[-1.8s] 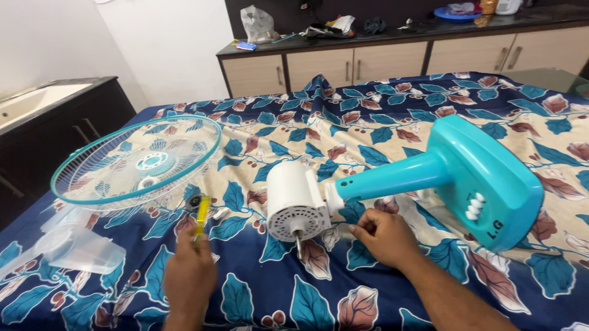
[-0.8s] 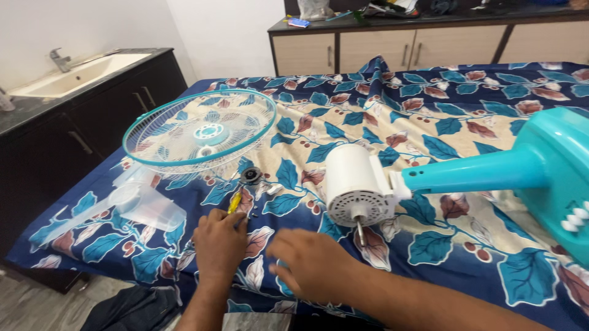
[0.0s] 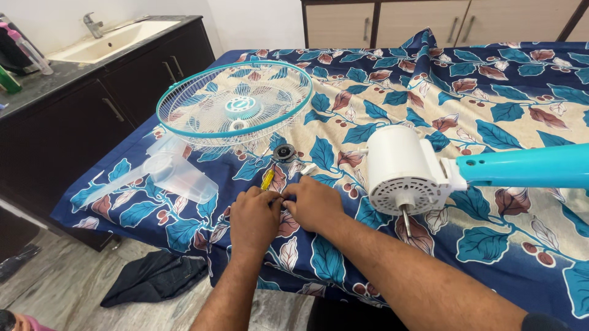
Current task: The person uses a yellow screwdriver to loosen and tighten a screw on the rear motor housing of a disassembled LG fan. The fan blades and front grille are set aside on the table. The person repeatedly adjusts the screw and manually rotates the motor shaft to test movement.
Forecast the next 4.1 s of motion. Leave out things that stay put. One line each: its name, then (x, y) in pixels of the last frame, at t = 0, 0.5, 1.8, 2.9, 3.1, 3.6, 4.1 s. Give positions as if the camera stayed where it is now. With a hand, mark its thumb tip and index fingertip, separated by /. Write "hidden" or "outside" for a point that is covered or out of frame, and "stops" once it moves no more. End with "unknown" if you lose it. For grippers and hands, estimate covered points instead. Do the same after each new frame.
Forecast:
left hand: (279, 200)/(277, 198) (274, 198)/(273, 198) (276, 200)/(270, 200) (283, 191)/(280, 187) (284, 192)/(280, 189) (283, 193)/(276, 190) (373, 233)/(332, 170)
right hand: (285, 205)/(287, 199) (285, 205)/(285, 198) (304, 193)/(306, 191) (309, 189)/(311, 188) (314, 192)/(313, 188) (342, 250)/(349, 247) (471, 188)/(463, 199)

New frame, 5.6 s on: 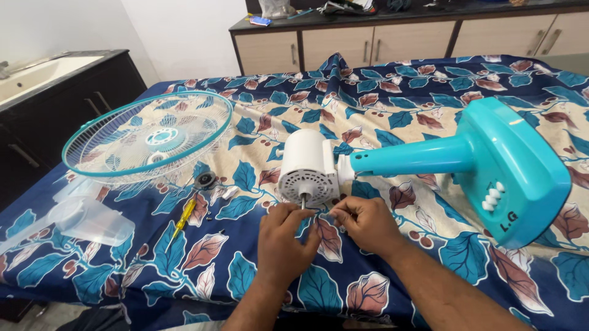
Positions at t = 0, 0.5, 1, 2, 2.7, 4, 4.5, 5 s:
left hand: (313, 228)/(312, 212) (324, 230)/(324, 223) (312, 213)/(299, 204) (302, 195)/(312, 198) (302, 192)/(312, 196) (304, 196)/(313, 202) (301, 207)/(303, 215) (270, 210)/(275, 206)
right hand: (332, 211)/(335, 214) (330, 230)/(332, 232) (339, 210)/(334, 200) (315, 192)/(315, 184) (306, 171)/(310, 165) (301, 178)/(309, 176) (315, 191)/(313, 199) (280, 205)/(274, 217)

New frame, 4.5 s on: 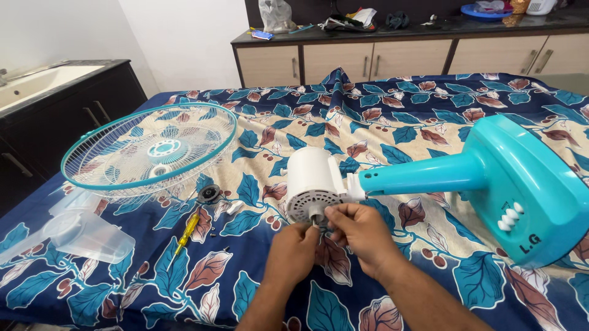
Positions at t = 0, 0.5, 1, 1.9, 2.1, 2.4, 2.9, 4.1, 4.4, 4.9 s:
left hand: (314, 226)/(315, 235) (283, 230)/(288, 226) (198, 243)/(195, 239) (207, 252)/(204, 244) (207, 252)/(199, 244) (208, 250)/(197, 245) (274, 225)/(267, 220) (306, 214)/(320, 219) stops
right hand: (329, 210)/(327, 218) (293, 224)/(286, 237) (236, 262)/(236, 249) (230, 255)/(233, 249) (229, 255)/(231, 249) (258, 252)/(259, 245) (368, 219)/(362, 217) (318, 214)/(314, 179) stops

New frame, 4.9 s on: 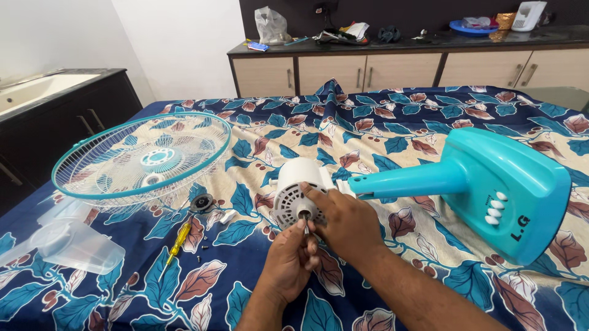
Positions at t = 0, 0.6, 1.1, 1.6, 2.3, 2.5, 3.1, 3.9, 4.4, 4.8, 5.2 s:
teal fan body with white motor: (420, 180) (419, 179) (420, 181) (419, 181) (419, 180) (418, 180) (418, 181) (419, 181) (418, 182) (412, 183) (404, 186)
small dark screw: hidden hidden (353, 247) (344, 240) hidden hidden hidden (301, 203) hidden hidden hidden
left hand: (299, 221)/(311, 230) (302, 224)/(317, 233) (302, 226)/(317, 235) (302, 227)/(317, 236) (302, 226)/(316, 234) (301, 226)/(315, 233) (302, 226)/(317, 239) (302, 226)/(317, 236) (302, 227)/(316, 236) (299, 235)/(309, 243) (304, 233)/(312, 243)
right hand: (309, 223)/(304, 185) (326, 221)/(333, 198) (355, 247)/(352, 242) (353, 240)/(347, 236) (304, 208)/(309, 204) (301, 207)/(307, 205) (298, 205)/(308, 207) (304, 206)/(316, 204) (307, 207)/(314, 205) (198, 303)/(197, 279) (185, 301)/(151, 263)

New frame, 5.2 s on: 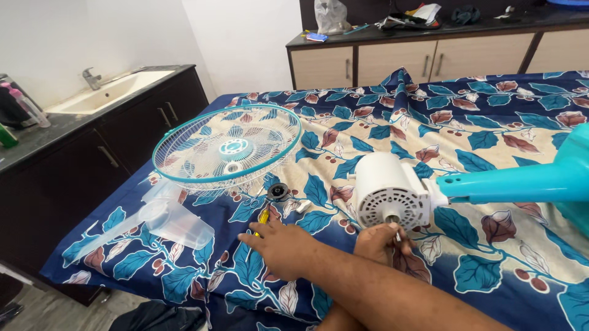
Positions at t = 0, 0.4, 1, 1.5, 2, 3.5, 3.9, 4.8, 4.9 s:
yellow screwdriver: (261, 221) (263, 224) (266, 229) (478, 245) (514, 279) (403, 238) (393, 231) (397, 234) (398, 236)
teal fan body with white motor: (497, 186) (489, 186) (523, 184) (539, 185) (534, 187) (532, 193) stops
right hand: (274, 278)/(244, 240) (274, 264)/(269, 255) (280, 231)/(270, 225) (481, 208)/(470, 212) (515, 240)/(498, 220) (407, 231)/(412, 226) (406, 217)/(395, 226) (403, 257)/(402, 243) (404, 257)/(403, 244)

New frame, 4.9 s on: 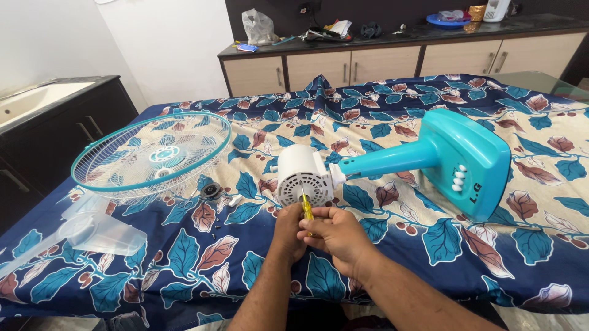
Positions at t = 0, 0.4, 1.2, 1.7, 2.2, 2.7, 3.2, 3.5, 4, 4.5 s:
yellow screwdriver: (306, 208) (307, 208) (306, 213) (311, 208) (312, 206) (311, 204) (314, 208) (315, 205) (315, 211) (317, 213)
right hand: (307, 222)/(309, 213) (310, 217)/(306, 215) (310, 207)/(301, 214) (318, 206)/(306, 209) (312, 209)/(311, 216) (318, 193)/(313, 208) (313, 196)/(310, 209) (326, 192)/(312, 203) (315, 201)/(310, 206) (306, 196)/(312, 207)

